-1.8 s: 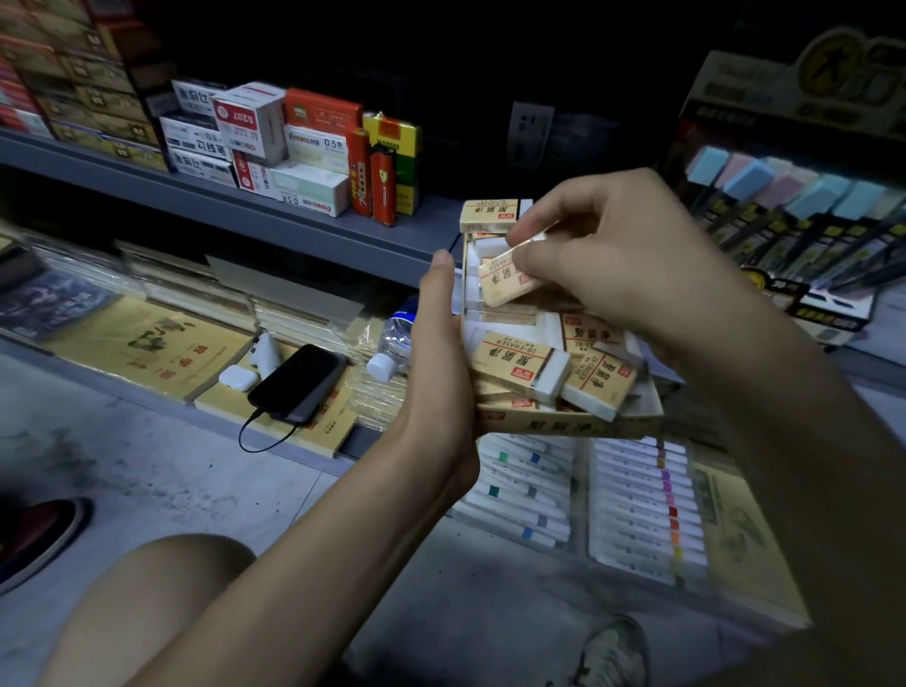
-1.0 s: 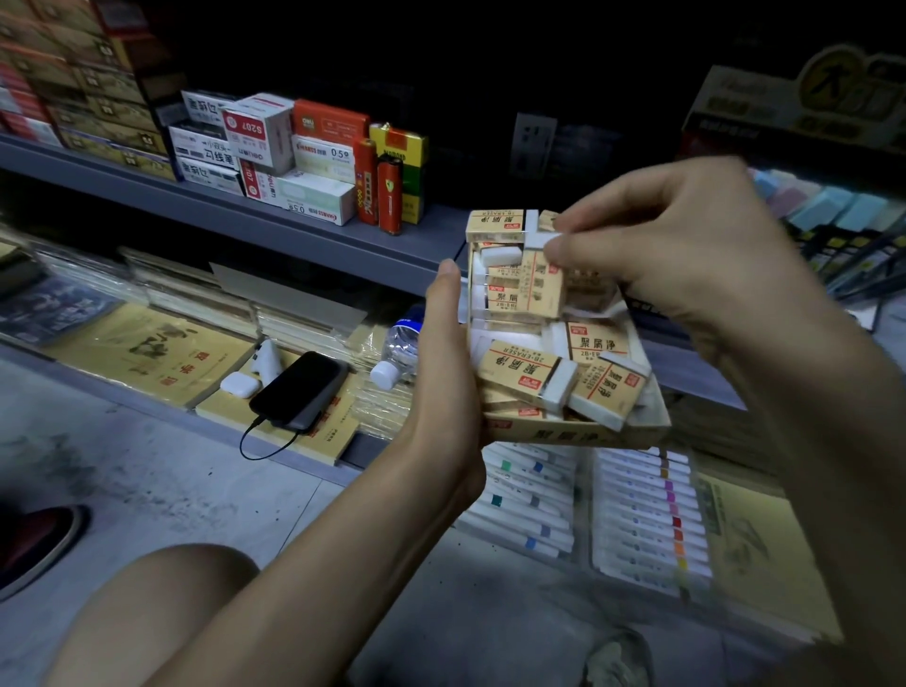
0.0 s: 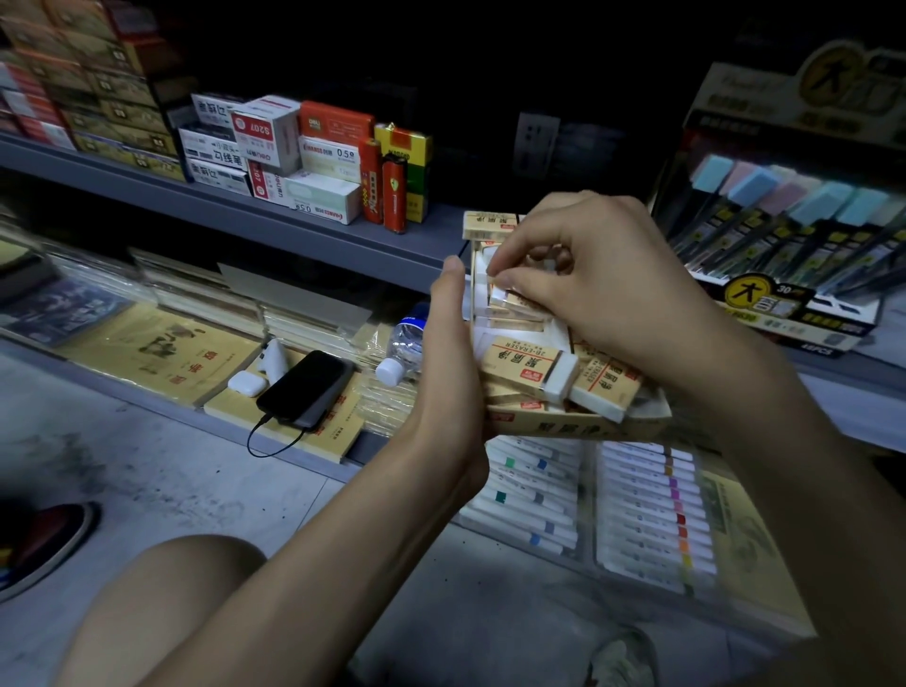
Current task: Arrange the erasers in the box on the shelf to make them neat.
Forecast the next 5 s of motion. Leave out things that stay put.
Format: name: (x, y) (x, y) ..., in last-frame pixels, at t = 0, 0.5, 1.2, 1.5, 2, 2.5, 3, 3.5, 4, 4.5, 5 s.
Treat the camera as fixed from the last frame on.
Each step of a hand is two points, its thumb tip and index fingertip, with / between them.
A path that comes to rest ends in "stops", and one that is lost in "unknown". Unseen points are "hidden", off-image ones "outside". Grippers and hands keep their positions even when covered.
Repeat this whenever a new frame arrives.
white eraser in tan sleeve: hidden hidden hidden hidden (580, 288) (587, 315) (591, 293) (640, 192) (616, 217) (616, 219) (631, 239)
white eraser in tan sleeve: hidden hidden (568, 228) (570, 227) (576, 227) (583, 227) (581, 222) (578, 220) (568, 228) (567, 235) (578, 258)
left hand: (468, 262)/(558, 303) (470, 264)/(559, 315) (469, 265)/(562, 306) (472, 261)/(563, 299) (471, 265)/(568, 301) (477, 261)/(578, 309) (477, 259)/(583, 310) (477, 260)/(575, 305) stops
right hand: (496, 274)/(490, 271) (498, 297)/(493, 287) (515, 328)/(558, 324) (532, 318)/(562, 330) (553, 279)/(583, 331) (565, 315)/(577, 326) (585, 284)/(594, 282) (626, 207)/(622, 178) (555, 252)/(578, 236) (567, 260)/(577, 237) (587, 286)/(588, 256)

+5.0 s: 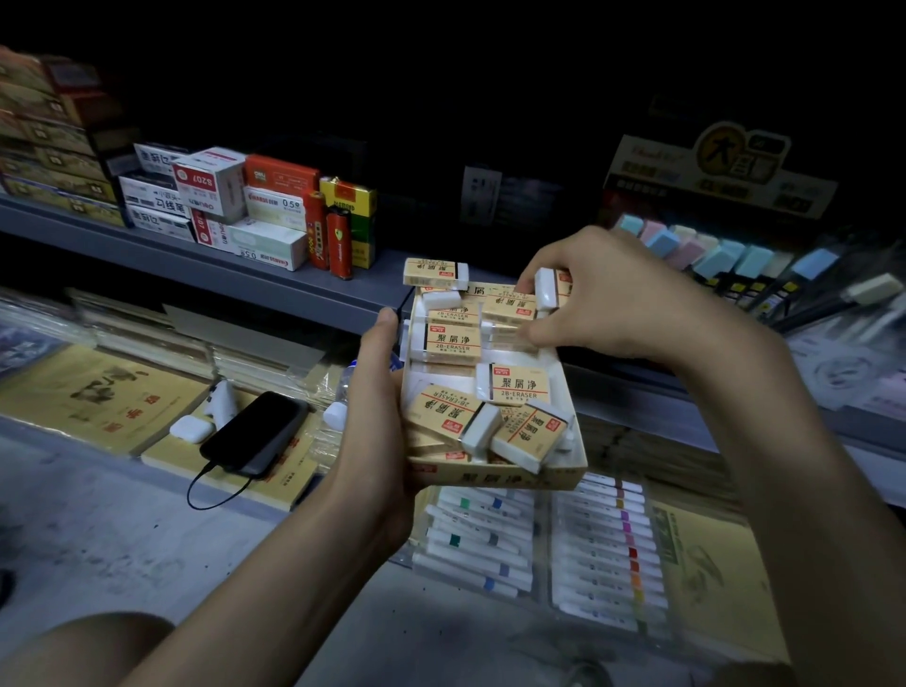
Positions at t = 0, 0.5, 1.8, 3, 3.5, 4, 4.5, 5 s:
white eraser in tan sleeve: (558, 289) (577, 269) (564, 301) (562, 318) (518, 338) (510, 317) stops
white eraser in tan sleeve: (511, 306) (523, 279) (518, 344) (515, 356) stops
white eraser in tan sleeve: (436, 272) (437, 271) (434, 272) (436, 273) (436, 275) (431, 272) (448, 258) (539, 278)
right hand: (520, 332)/(521, 304) (516, 308)/(522, 267) (504, 304)/(532, 300) (536, 317)/(523, 290) (502, 332)/(540, 307) (487, 287)/(494, 293) (451, 269)/(470, 246) (540, 266)/(540, 240)

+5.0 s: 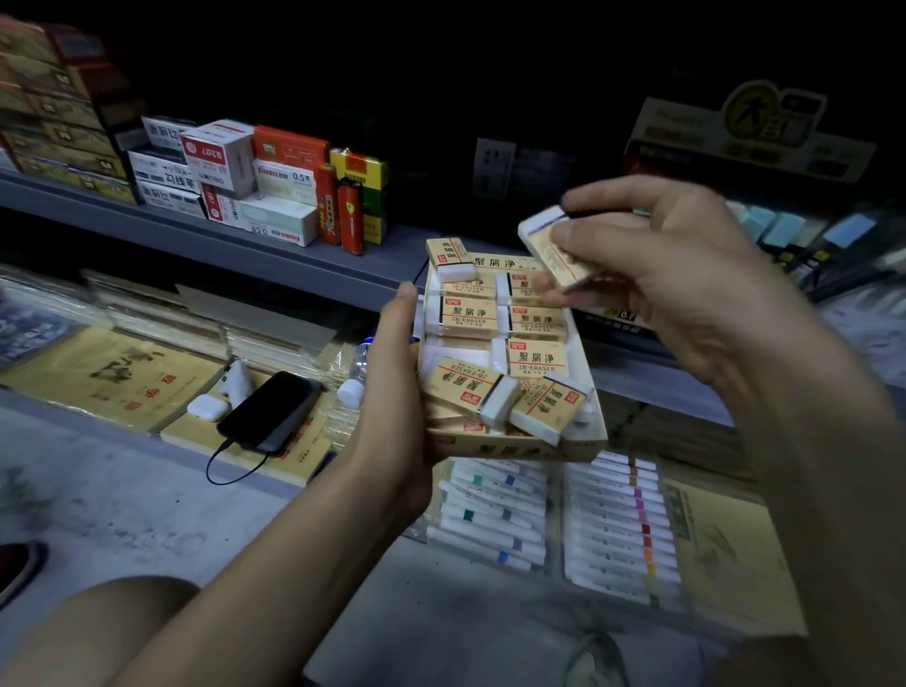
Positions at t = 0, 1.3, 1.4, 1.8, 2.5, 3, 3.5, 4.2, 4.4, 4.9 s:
white eraser in tan sleeve: (532, 322) hidden hidden (535, 326) (535, 338) (498, 330) (468, 348) (480, 345) (497, 349) (475, 349)
white eraser in tan sleeve: (558, 248) (532, 301) (532, 301) (530, 300) (527, 304) hidden hidden hidden hidden hidden
white eraser in tan sleeve: (470, 388) (476, 385) (475, 386) (473, 387) (476, 386) (476, 392) (480, 399) (487, 397) stops
left hand: (426, 291)/(518, 330) (427, 286)/(517, 328) (431, 285)/(519, 330) (422, 288)/(518, 329) (426, 288)/(519, 329) (422, 289)/(510, 335) (425, 294)/(505, 313) (428, 291)/(514, 312) (426, 289)/(515, 314) (423, 282)/(507, 307)
right hand: (559, 235)/(559, 208) (458, 329)/(493, 293) (451, 332)/(484, 295) (514, 295)/(524, 294) (524, 349)/(555, 326) (472, 329)/(492, 303) (449, 333)/(478, 331) (457, 337)/(503, 334) (468, 335)/(514, 329) (439, 334)/(498, 316)

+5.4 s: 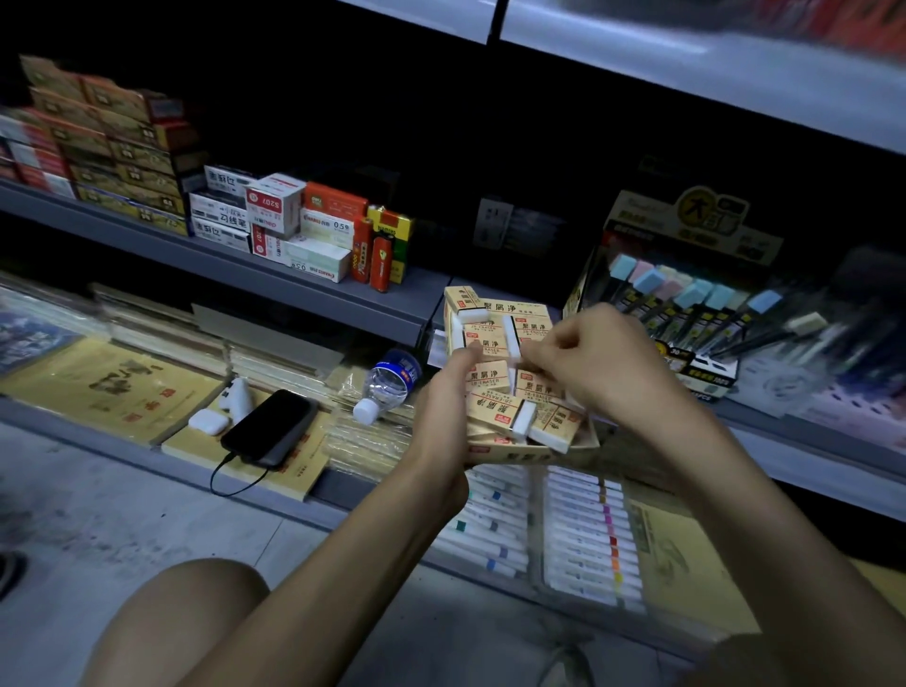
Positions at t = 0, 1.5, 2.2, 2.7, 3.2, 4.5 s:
white eraser in tan sleeve: (539, 387) (549, 368) (497, 373) (483, 377) (486, 376) hidden
white eraser in tan sleeve: (466, 303) (467, 304) (473, 305) (473, 306) (468, 296) (494, 364)
left hand: (486, 350)/(512, 368) (495, 386)/(498, 381) (456, 329)/(527, 355) (458, 329)/(526, 360) (459, 329)/(522, 361) (473, 334)/(523, 364)
right hand: (517, 345)/(530, 374) (529, 377)/(558, 366) (488, 361)/(511, 354) (490, 384)/(503, 384) (448, 283)/(478, 308) (478, 352)/(496, 345)

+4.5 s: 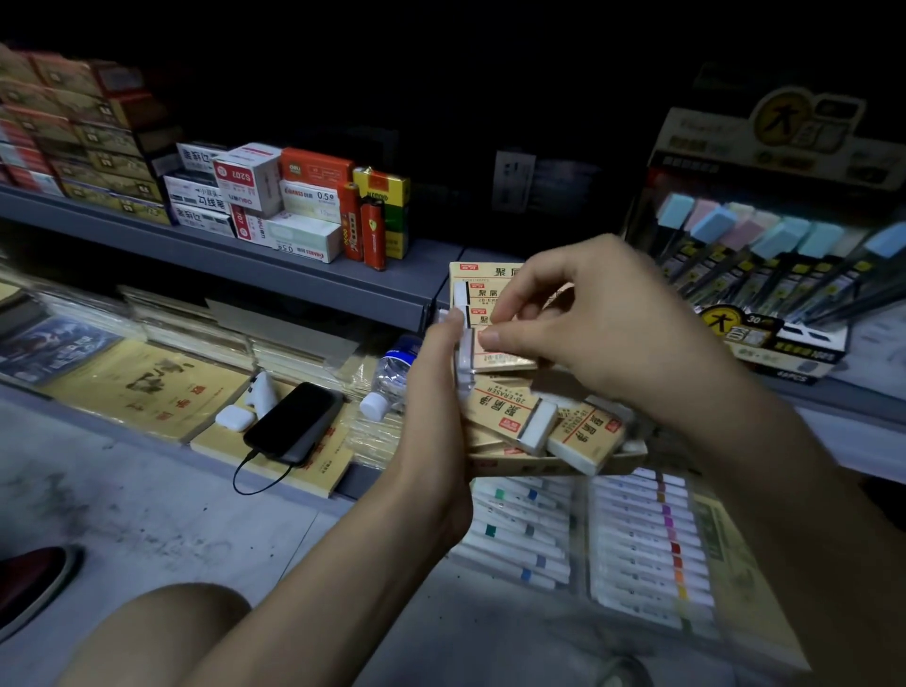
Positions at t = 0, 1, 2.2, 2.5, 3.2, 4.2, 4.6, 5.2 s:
white eraser in tan sleeve: (590, 435) (607, 424) (579, 361) (573, 377) (570, 368) (568, 371) (567, 372) hidden
white eraser in tan sleeve: (510, 414) (514, 411) (502, 409) (502, 410) (506, 411) (535, 350) (645, 289) (572, 371)
left hand: (470, 312)/(540, 347) (480, 330)/(560, 355) (479, 316)/(541, 333) (475, 319)/(537, 335) (471, 319)/(539, 336) (462, 315)/(536, 344) (465, 315)/(533, 336) (464, 318)/(531, 335)
right hand: (478, 335)/(500, 325) (572, 473)/(566, 392) (591, 374)/(571, 347) (575, 376)/(552, 350) (581, 388)/(577, 363) (553, 367)/(563, 331) (649, 272)/(615, 249) (580, 351)/(555, 343)

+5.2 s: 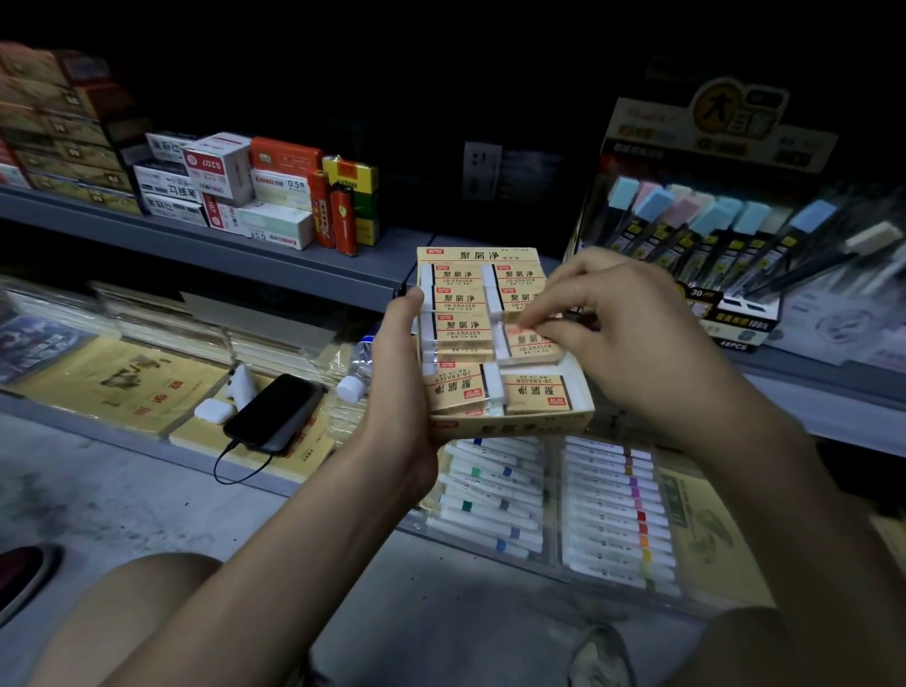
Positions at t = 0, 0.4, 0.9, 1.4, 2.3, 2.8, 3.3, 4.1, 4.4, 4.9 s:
white eraser in tan sleeve: (462, 385) (463, 388) (460, 386) (468, 368) (531, 321) (527, 323) (527, 326) hidden hidden hidden
white eraser in tan sleeve: (541, 394) (541, 395) hidden hidden hidden (538, 395) (540, 391) (542, 347) (476, 342) (464, 353)
right hand: (536, 323)/(513, 316) (515, 368)/(516, 334) (471, 371)/(490, 352) (478, 387)/(499, 353) (540, 314)/(532, 293) (522, 324)/(523, 301) (515, 337)/(522, 315) (534, 336)/(514, 304) (485, 327)/(501, 311) (472, 324)/(474, 290)

